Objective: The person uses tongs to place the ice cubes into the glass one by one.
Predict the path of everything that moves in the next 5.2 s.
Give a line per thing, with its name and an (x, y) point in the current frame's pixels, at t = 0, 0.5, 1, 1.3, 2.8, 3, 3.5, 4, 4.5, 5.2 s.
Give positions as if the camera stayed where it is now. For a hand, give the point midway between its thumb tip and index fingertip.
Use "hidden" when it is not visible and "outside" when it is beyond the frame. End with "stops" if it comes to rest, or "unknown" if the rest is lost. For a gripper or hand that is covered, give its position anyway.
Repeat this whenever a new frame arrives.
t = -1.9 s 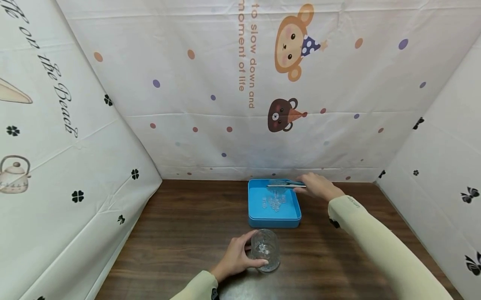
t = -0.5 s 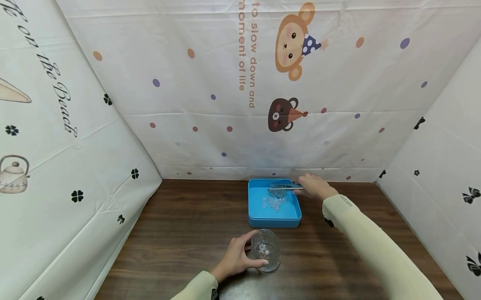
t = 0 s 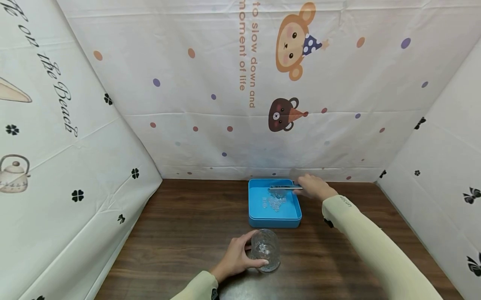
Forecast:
metal tongs: (288, 188) (288, 188) (289, 184) (289, 184) (287, 209) (286, 215) (287, 222) (286, 223) (287, 224) (287, 215)
clear ice cube: hidden (280, 195) (279, 194) (277, 190) hidden (268, 221) (266, 229) (265, 231) hidden hidden
right hand: (298, 192) (298, 194) (297, 190) (297, 190) (305, 218) (304, 224) (304, 232) (304, 233) (299, 232) (297, 222)

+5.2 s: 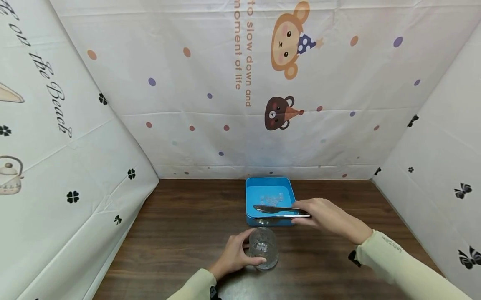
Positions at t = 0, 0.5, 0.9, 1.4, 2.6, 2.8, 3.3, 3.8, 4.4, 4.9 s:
metal tongs: (283, 212) (280, 195) (279, 183) (278, 177) (275, 182) (273, 185) stops
right hand: (294, 220) (290, 198) (287, 187) (288, 180) (283, 185) (282, 188) stops

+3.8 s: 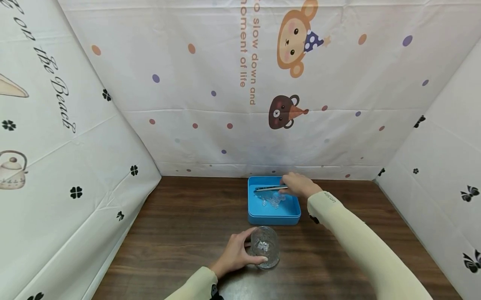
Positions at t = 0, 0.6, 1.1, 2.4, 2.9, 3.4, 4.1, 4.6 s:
metal tongs: (274, 188) (273, 188) (274, 186) (284, 178) (285, 183) (288, 203) (286, 219) (284, 221)
clear ice cube: hidden (265, 196) (266, 194) hidden hidden hidden (267, 226) (264, 229)
right hand: (281, 192) (281, 192) (283, 190) (297, 186) (301, 192) (307, 213) (303, 229) (301, 232)

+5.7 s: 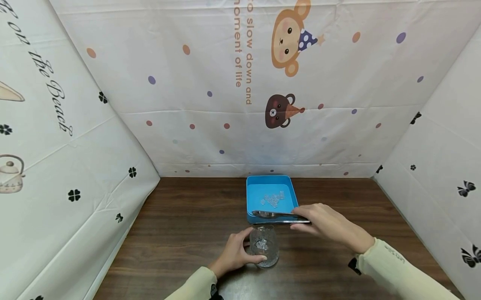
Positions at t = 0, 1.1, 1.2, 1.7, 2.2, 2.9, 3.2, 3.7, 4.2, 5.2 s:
metal tongs: (282, 218) (287, 188) (288, 185) (292, 178) (292, 176) (290, 182) (289, 184) stops
right hand: (294, 225) (298, 193) (298, 191) (301, 182) (302, 180) (300, 187) (299, 189) stops

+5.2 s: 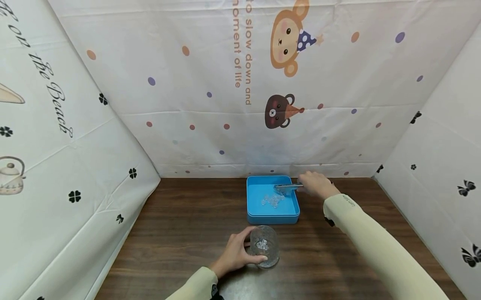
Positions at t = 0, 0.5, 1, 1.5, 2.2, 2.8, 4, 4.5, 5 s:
metal tongs: (289, 187) (290, 183) (290, 181) (291, 182) (291, 200) (292, 221) (287, 224) (286, 224) (287, 213)
clear ice cube: (281, 193) (280, 189) (277, 184) hidden hidden (269, 227) hidden hidden hidden
right hand: (301, 191) (302, 191) (299, 187) (301, 191) (306, 210) (306, 232) (301, 236) (299, 234) (297, 221)

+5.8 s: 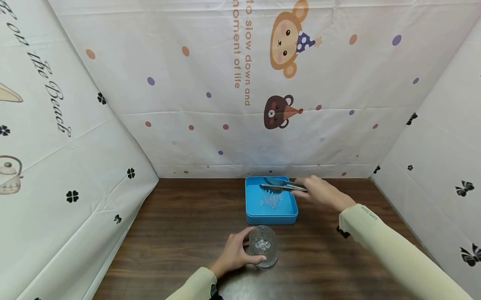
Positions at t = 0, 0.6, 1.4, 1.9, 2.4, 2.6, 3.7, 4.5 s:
metal tongs: (285, 186) (290, 181) (291, 185) (289, 192) (287, 195) (287, 195) (287, 192) (287, 184)
clear ice cube: hidden hidden hidden hidden hidden hidden (282, 195) (277, 186)
right hand: (296, 190) (300, 189) (304, 195) (298, 197) (297, 200) (297, 201) (299, 199) (298, 193)

